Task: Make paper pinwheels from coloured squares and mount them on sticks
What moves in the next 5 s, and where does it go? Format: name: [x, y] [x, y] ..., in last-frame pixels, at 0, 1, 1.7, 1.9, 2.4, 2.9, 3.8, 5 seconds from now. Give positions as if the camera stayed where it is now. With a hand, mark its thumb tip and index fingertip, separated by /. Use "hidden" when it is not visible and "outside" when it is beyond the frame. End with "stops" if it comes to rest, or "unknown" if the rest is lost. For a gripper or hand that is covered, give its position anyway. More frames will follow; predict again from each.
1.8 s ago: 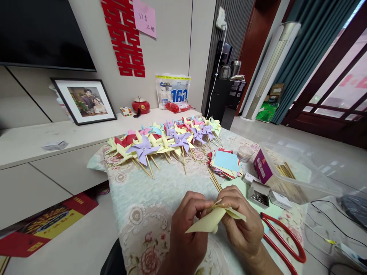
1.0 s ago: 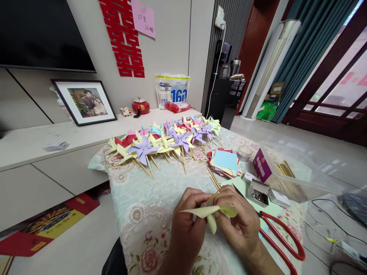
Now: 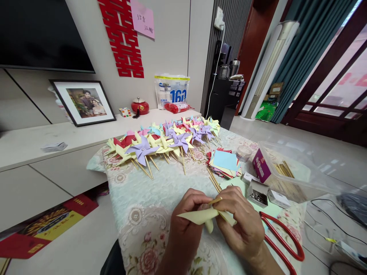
yellow paper pinwheel: [209, 217] [209, 217] [209, 215] [209, 216] [209, 215] [223, 200] outside outside
thin wooden stick: [214, 201] [215, 202] [214, 201] [214, 202] [214, 202] [195, 200] [200, 230] outside
left hand: [207, 208]/[213, 207] [207, 209]/[214, 207] [206, 208]/[213, 206] [206, 208]/[212, 207] [208, 208]/[213, 207] [198, 193]/[195, 184] [175, 250]/[164, 223] outside
right hand: [222, 212]/[214, 212] [220, 210]/[214, 212] [219, 210]/[213, 213] [219, 209]/[214, 211] [221, 209]/[213, 211] [223, 202]/[216, 196] outside outside

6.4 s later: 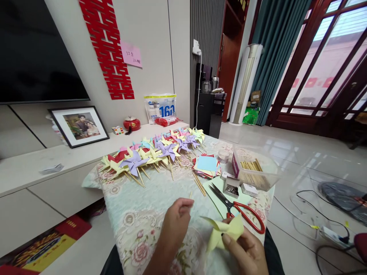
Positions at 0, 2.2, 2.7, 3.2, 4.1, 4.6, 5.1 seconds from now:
yellow paper pinwheel: [224, 232] hidden [200, 240] [195, 256] outside outside outside
thin wooden stick: hidden hidden hidden [178, 229] [165, 248] [174, 261] outside
right hand: [224, 236]/[220, 230] [231, 170]/[232, 172] [230, 166]/[233, 169] outside outside unknown

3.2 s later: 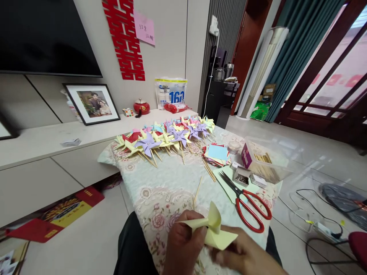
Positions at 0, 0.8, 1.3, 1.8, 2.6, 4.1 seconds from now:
yellow paper pinwheel: [211, 228] [230, 259] [229, 274] outside outside outside
thin wooden stick: [194, 205] [186, 217] [202, 227] [205, 257] [222, 250] [222, 253]
left hand: [206, 224]/[203, 228] [201, 243]/[211, 254] [189, 238]/outside [208, 228]/[203, 231] [221, 253]/[221, 255] [215, 255]/[218, 262]
right hand: [215, 251]/[211, 244] [233, 267]/[224, 251] unknown

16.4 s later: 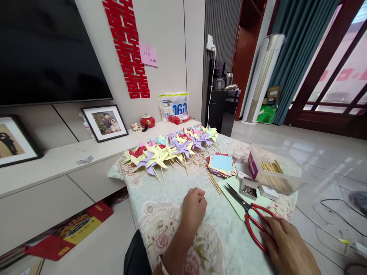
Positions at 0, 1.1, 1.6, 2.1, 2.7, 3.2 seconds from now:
thin wooden stick: [205, 194] [166, 227] [158, 224] [174, 226] [189, 219] [201, 215]
red-handled scissors: [247, 206] hidden hidden [227, 231] [223, 231] [224, 225]
left hand: [200, 201]/[205, 197] [198, 201]/[195, 202] [196, 204]/[194, 203] [202, 207]/[201, 210] [207, 220]/[206, 218] [214, 219]/[211, 220]

